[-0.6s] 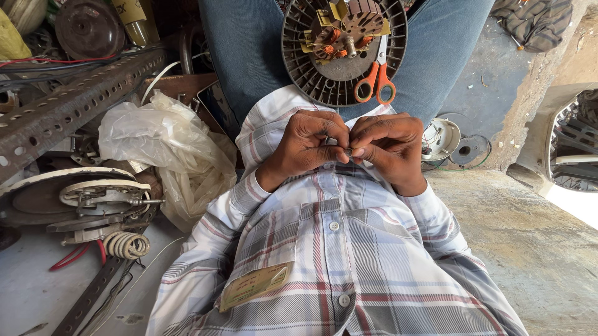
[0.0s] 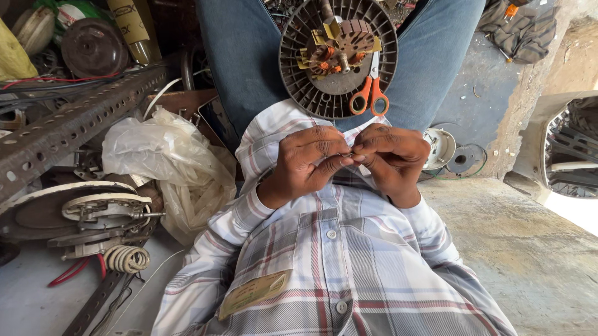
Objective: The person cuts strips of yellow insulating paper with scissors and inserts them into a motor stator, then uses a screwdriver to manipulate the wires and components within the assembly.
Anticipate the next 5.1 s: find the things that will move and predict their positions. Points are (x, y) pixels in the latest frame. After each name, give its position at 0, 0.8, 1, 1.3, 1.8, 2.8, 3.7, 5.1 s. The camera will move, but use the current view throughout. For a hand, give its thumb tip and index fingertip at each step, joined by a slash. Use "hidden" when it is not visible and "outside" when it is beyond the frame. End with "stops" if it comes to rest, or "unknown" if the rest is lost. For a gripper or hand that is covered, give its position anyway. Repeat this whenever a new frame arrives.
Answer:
motor stator with shaft: (341, 45) (341, 45) (341, 45) (341, 45) (342, 43) (337, 42) (328, 39) (347, 41)
small yellow insulating paper strip: (349, 154) (347, 148) (347, 134) (351, 117) (364, 46) hidden (345, 24) (375, 19)
left hand: (353, 160)/(347, 148) (350, 151)/(342, 141) (347, 140)/(338, 130) (353, 119)/(344, 108) (337, 57)/(309, 2) (339, 63)/(306, 19) (331, 46)/outside (349, 51)/outside
right hand: (354, 154)/(356, 150) (354, 145)/(357, 140) (354, 134)/(356, 127) (364, 117)/(366, 111) (369, 53)/(377, 44) (358, 36)/(368, 12) (344, 37)/(352, 16) outside

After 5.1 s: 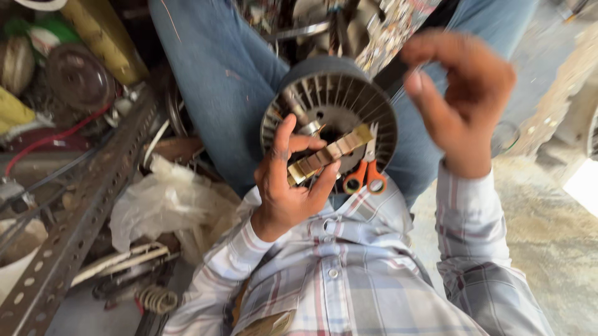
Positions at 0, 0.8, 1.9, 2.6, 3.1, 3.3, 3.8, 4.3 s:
motor stator with shaft: (332, 152) (316, 164) (327, 153) (331, 154) (340, 159) (331, 163) (329, 160) (337, 155)
small yellow insulating paper strip: (363, 133) (358, 152) (366, 145) (369, 148) (368, 149) (368, 149) (367, 142) (372, 133)
blue-handled screwdriver: hidden (453, 38) (362, 196) (369, 208) (360, 193) (355, 204) (343, 197) (357, 186)
left hand: (334, 160)/(289, 114) (331, 168)/(301, 127) (339, 163)/(311, 133) (339, 166)/(315, 134) (344, 166)/(319, 140) (340, 169)/(313, 142) (340, 165)/(306, 135) (340, 164)/(311, 142)
right hand: (403, 80)/(412, 60) (465, 56)/(449, 41) (383, 228)/(377, 206) (383, 234)/(380, 211) (365, 219)/(359, 198) (359, 218)/(352, 189) (343, 231)/(335, 224) (375, 212)/(365, 216)

